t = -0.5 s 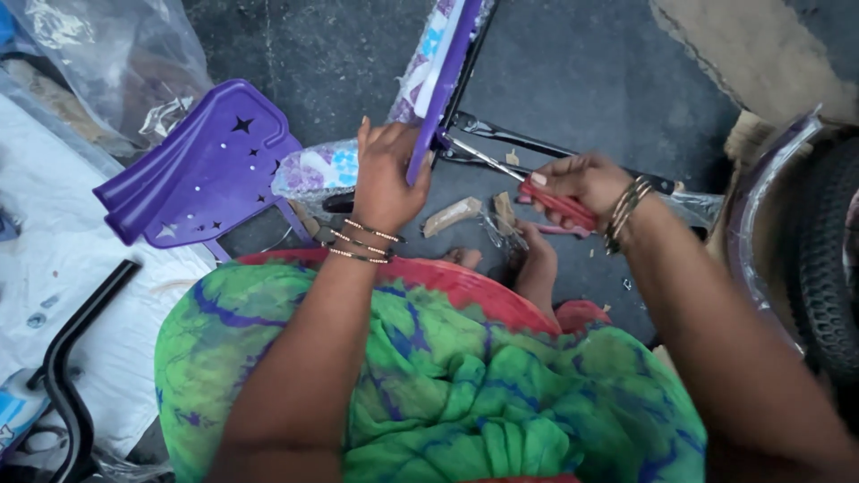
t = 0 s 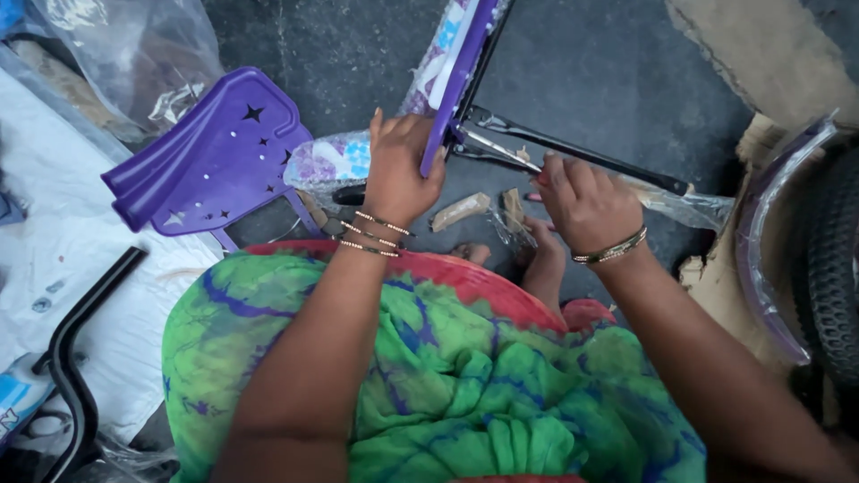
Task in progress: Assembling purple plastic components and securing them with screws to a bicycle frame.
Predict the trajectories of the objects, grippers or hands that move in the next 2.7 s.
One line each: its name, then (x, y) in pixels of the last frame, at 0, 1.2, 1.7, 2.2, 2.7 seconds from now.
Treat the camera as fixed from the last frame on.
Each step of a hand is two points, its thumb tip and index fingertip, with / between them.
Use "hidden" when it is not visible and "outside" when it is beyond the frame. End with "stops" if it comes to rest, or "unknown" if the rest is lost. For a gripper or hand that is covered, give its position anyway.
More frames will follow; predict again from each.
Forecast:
red-handled screwdriver: (534, 169) (539, 173) (531, 185) (528, 191) (543, 175)
right hand: (542, 181)/(551, 155) (542, 180)/(549, 182) (533, 208)/(535, 178) (532, 195)/(527, 185) (539, 194)/(549, 166)

